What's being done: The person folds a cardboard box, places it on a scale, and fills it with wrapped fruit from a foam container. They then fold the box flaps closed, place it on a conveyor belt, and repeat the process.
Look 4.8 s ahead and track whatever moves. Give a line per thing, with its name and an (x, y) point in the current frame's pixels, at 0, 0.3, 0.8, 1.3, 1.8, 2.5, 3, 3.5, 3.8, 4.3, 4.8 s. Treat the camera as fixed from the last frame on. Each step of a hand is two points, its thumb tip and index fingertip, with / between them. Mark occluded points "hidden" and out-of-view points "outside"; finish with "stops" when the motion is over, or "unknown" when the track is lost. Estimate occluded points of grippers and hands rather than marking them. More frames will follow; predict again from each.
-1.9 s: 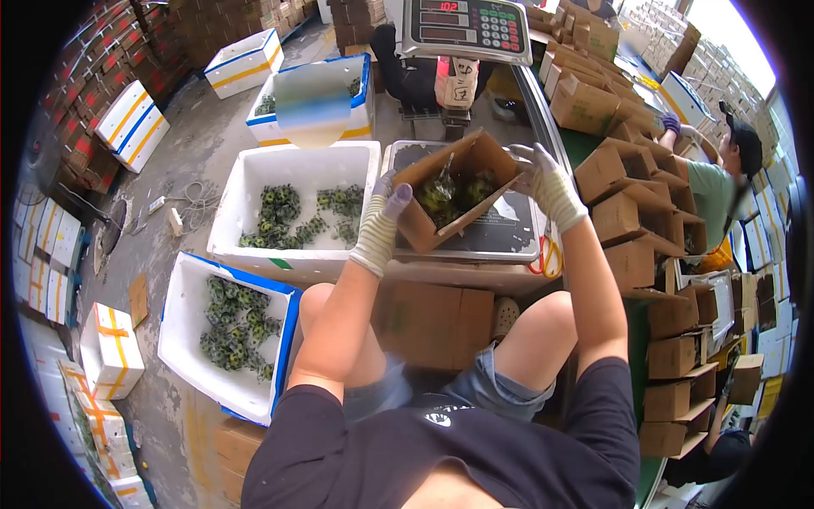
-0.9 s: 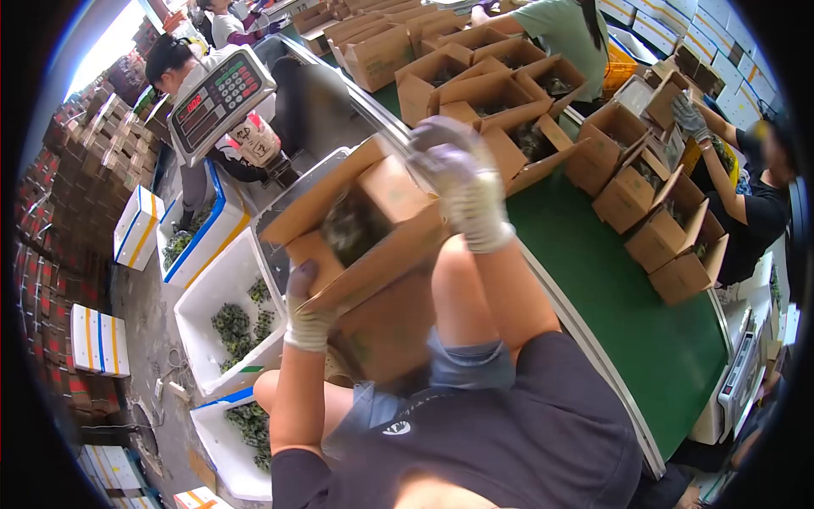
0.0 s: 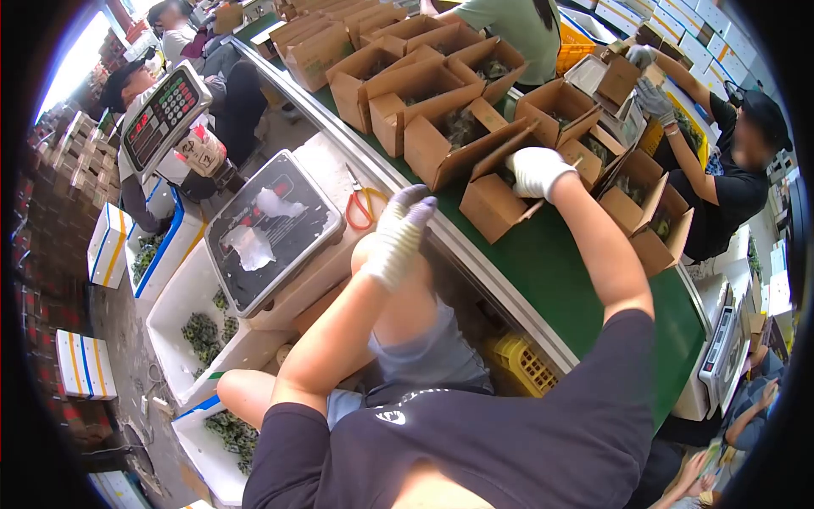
open cardboard box: (511, 191) (496, 189) (492, 189) (492, 189) (492, 189) (492, 189) (492, 189) (492, 189) (492, 189) (492, 189) hidden
cardboard box with green print: (344, 330) (344, 330) (344, 328) (341, 326) (311, 334) (322, 332) (332, 341) (332, 337) (334, 337) (325, 339) (249, 260)
left hand: (431, 201)/(425, 190) (297, 254)/(299, 241) (296, 332)/(293, 334) (300, 333)/(303, 334) (257, 332)/(256, 329) (284, 327)/(273, 322) (309, 327)/(306, 323) (280, 319)/(281, 319) (296, 330)/(292, 323) (298, 340)/(277, 334) (185, 427)/(177, 430)
right hand: (523, 184)/(520, 171) (500, 160)/(499, 152) (353, 286)/(360, 283) (335, 296)/(351, 272) (319, 300)/(322, 299) (321, 299)/(321, 291) (304, 320)/(301, 317) (311, 342)/(314, 339) (294, 319)/(290, 308) (324, 334)/(301, 310) (289, 274)/(274, 236)

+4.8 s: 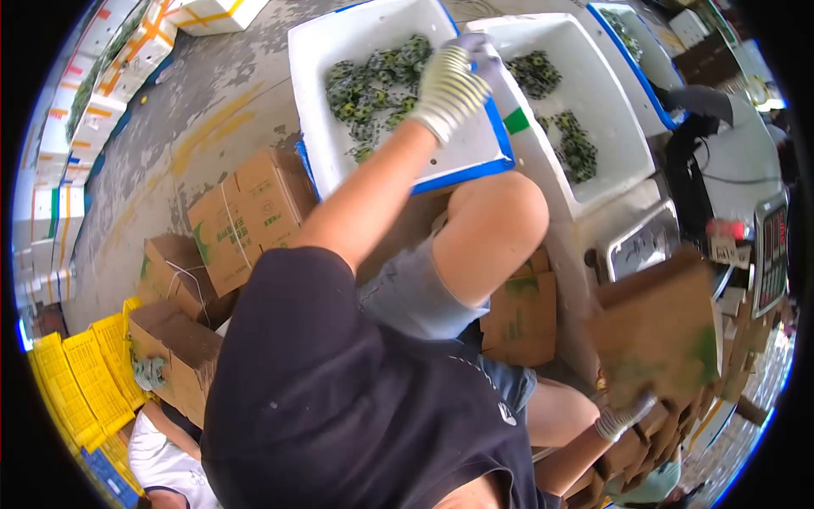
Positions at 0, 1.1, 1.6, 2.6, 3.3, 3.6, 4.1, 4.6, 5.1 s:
cardboard box with green print: (655, 331) (608, 152) (604, 145) (646, 200) (616, 192) (678, 277) (665, 266) (668, 275) (652, 289)
wrapped green fruit: hidden (432, 83) (440, 119) (414, 127) hidden hidden hidden hidden hidden
wrapped green fruit: hidden hidden hidden hidden hidden (393, 173) (387, 166) (418, 131) (425, 151)
left hand: (497, 78)/(486, 50) (439, 99)/(416, 76) (444, 125)/(442, 109) (419, 142)/(416, 122) (654, 162)/(690, 135) (427, 109)/(431, 96) (381, 156)/(365, 153) (413, 146)/(417, 126) (429, 165)/(431, 152)
right hand: (627, 375)/(655, 365) (621, 189)/(619, 173) (621, 183)/(613, 165) (659, 260)/(654, 224) (642, 218)/(615, 172) (647, 269)/(632, 230) (636, 258)/(618, 226) (637, 262)/(618, 233) (630, 284)/(622, 253)

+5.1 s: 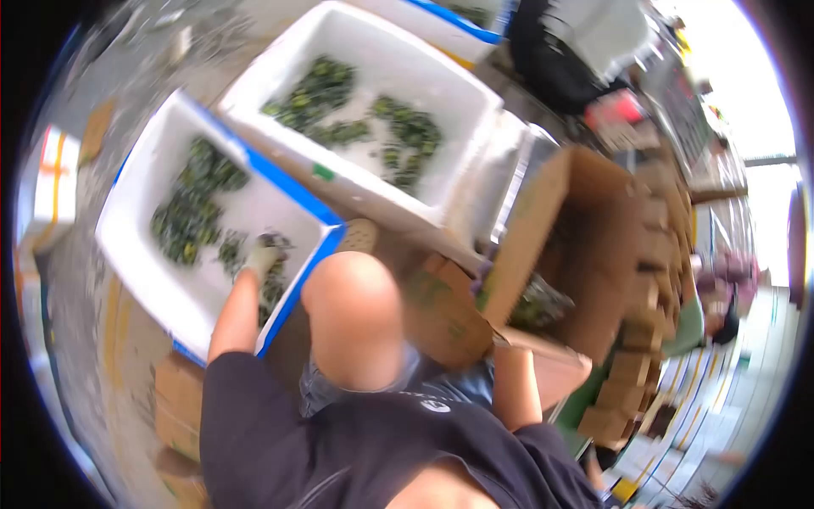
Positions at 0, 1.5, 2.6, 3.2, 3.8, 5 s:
cardboard box with green print: (560, 261) (600, 243) (600, 243) (600, 243) (598, 241) (591, 256)
left hand: (283, 253)/(278, 237) (619, 250)/(622, 229) (589, 192)/(580, 167) (593, 215)/(581, 184) (612, 266)/(600, 190) (605, 262)/(613, 216)
right hand: (533, 268)/(506, 244) (634, 279)/(623, 267) (636, 283)/(629, 270) (634, 286)/(627, 271) (679, 270)/(684, 251) (652, 288)/(655, 277)

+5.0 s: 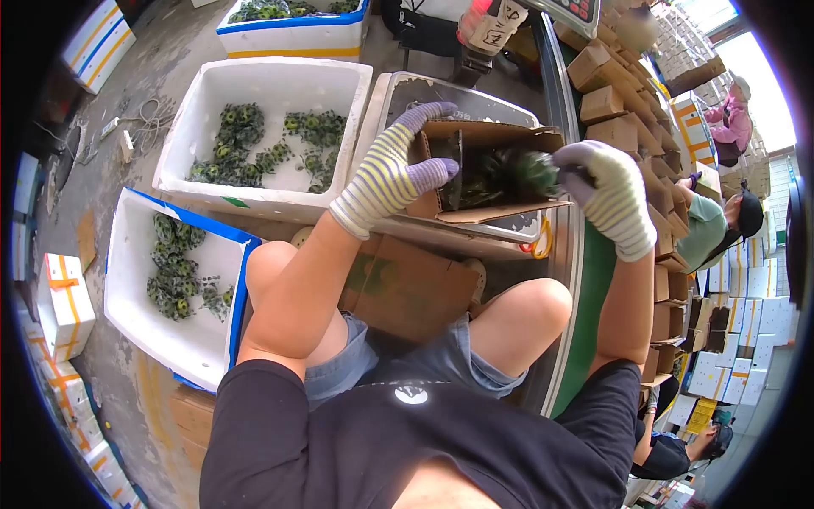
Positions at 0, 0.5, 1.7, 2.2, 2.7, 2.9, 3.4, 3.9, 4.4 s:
wrapped green fruit: (532, 174) (464, 163) (469, 177) (470, 173) (522, 135) (520, 140) (139, 226) (156, 247) hidden
left hand: (449, 167)/(448, 111) (444, 147)/(453, 114) (449, 143)/(452, 117) (456, 140)/(448, 115) (481, 215)/(471, 128) (484, 226)/(456, 119) (151, 231)/(147, 227) (171, 239)/(155, 240) (207, 262)/(201, 254)
right hand: (570, 173)/(563, 157) (475, 166)/(477, 155) (486, 177)/(477, 139) (484, 174)/(463, 148) (560, 122)/(545, 98) (550, 118)/(534, 91) (567, 145)/(568, 115) (617, 133)/(626, 117) (604, 157)/(613, 146)

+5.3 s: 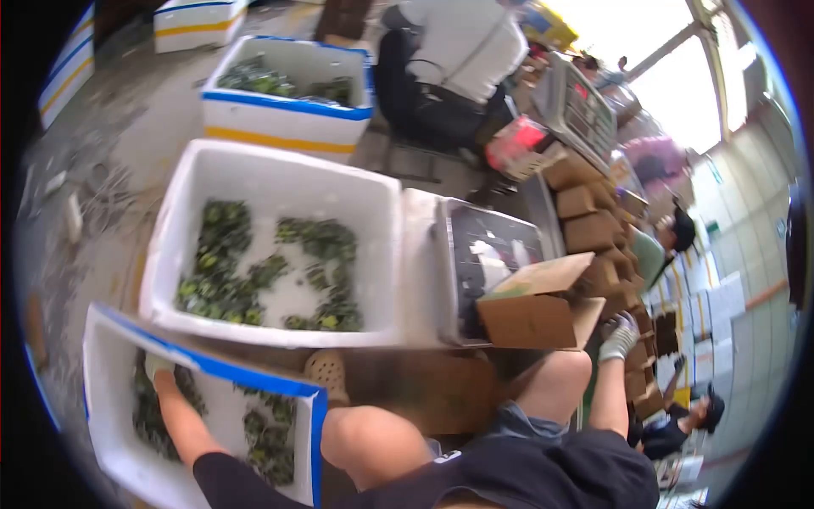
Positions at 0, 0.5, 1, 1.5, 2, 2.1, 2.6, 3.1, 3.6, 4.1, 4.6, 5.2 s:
cardboard box with green print: (539, 307) (539, 307) (539, 307) (539, 307) (539, 307) (539, 307) (539, 307) (539, 307) (556, 298) (537, 286) (534, 301) (627, 314)
wrapped green fruit: hidden (253, 393) (350, 436) (602, 350) (554, 304) (553, 306) (552, 315) (550, 316) (637, 282) (563, 299) (575, 311) (650, 321)
left hand: (174, 348)/(170, 339) (267, 407)/(251, 399) (354, 485)/(349, 436) (613, 390)/(632, 372) (513, 293)/(505, 262) (506, 287)/(496, 257) (520, 294)/(502, 269) (522, 297)/(495, 266) (580, 333)/(553, 276) (555, 313)/(531, 265) (524, 292)/(505, 277) (627, 308)/(612, 299)
right hand: (619, 314)/(622, 307) (601, 319)/(603, 312) (619, 340)/(619, 329) (620, 366)/(618, 336) (567, 324)/(573, 287) (567, 324)/(571, 287) (576, 294)/(568, 279) (569, 314)/(572, 283) (634, 302)/(643, 276) (601, 254)/(591, 248) (575, 302)/(561, 279) (677, 364)/(685, 358)

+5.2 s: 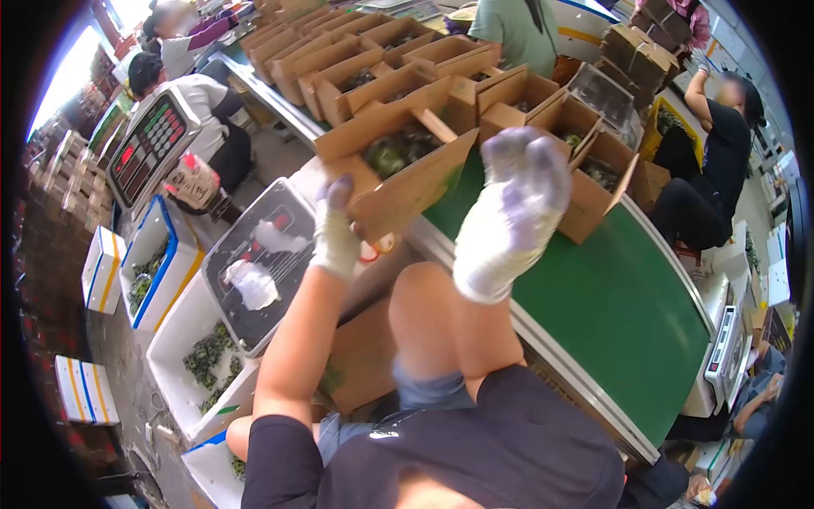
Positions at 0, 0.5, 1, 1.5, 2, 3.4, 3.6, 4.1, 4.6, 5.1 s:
cardboard box with green print: (397, 157) (438, 152) stops
flattened cardboard box with green print: (360, 356) (360, 356) (357, 363) (361, 356) (334, 368) (337, 381) (334, 386) (337, 384) (341, 387) (341, 375)
wrapped green fruit: (388, 154) (446, 134) hidden hidden hidden hidden hidden hidden hidden hidden
left hand: (344, 178)/(346, 176) (354, 231)/(353, 218) (326, 371)/(317, 373) (327, 360)/(318, 358) (273, 366)/(280, 364) (278, 369)/(272, 371) (293, 372)/(286, 375) (293, 363)/(276, 352) (301, 362)/(297, 357) (304, 365)/(281, 363)
right hand: (496, 182)/(528, 137) (356, 241)/(337, 224) (308, 329)/(307, 310) (375, 319)/(386, 307) (342, 310)/(356, 303) (329, 362)/(328, 349) (317, 356)/(315, 348) (324, 358)/(330, 351) (303, 371)/(300, 360) (321, 358)/(324, 340)

